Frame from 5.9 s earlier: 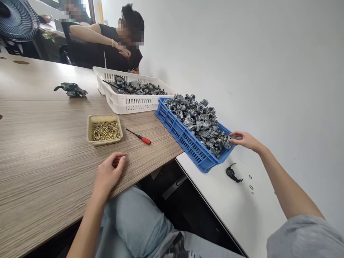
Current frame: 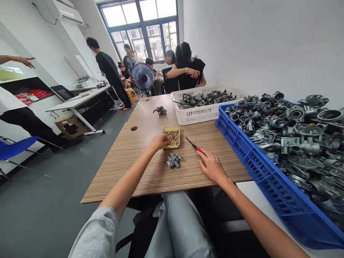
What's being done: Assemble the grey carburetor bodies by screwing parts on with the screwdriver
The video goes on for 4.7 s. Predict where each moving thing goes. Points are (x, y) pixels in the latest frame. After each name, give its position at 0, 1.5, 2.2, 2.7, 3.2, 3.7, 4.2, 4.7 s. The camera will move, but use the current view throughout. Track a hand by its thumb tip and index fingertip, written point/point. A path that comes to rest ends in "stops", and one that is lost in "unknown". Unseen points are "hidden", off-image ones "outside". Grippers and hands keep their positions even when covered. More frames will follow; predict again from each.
small brass screw: hidden hidden hidden (181, 167) (182, 173) (182, 176) hidden hidden
left hand: (166, 142)/(167, 142) (169, 142)/(170, 143) (180, 143)/(179, 146) (181, 168)/(182, 168) (182, 173)/(183, 173) (180, 177)/(183, 176) (176, 161)/(177, 160) (177, 161)/(179, 159)
right hand: (200, 160)/(196, 151) (201, 160)/(196, 151) (196, 159)/(192, 151) (185, 170)/(182, 171) (182, 175)/(182, 175) (182, 175)/(185, 176) (207, 151)/(207, 154) (208, 151)/(206, 154)

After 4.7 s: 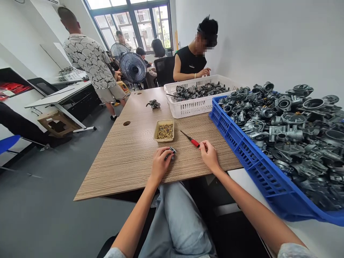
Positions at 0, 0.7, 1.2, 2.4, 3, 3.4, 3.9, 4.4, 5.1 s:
red-handled screwdriver: (191, 139) (191, 139) (189, 139) (187, 148) (186, 149) (184, 150) (181, 153) (178, 154) (178, 153)
left hand: (172, 154)/(173, 152) (173, 154)/(174, 152) (172, 155)/(173, 152) (171, 155)/(172, 153) (171, 154)/(172, 152) (170, 154)/(171, 148) (168, 154)/(168, 146) stops
right hand: (201, 143)/(200, 146) (200, 143)/(200, 147) (193, 146)/(196, 141) (196, 148)/(188, 147) (195, 149)/(187, 150) (189, 152)/(188, 153) (184, 155)/(187, 157) (184, 159)/(184, 158) (184, 158)/(185, 156)

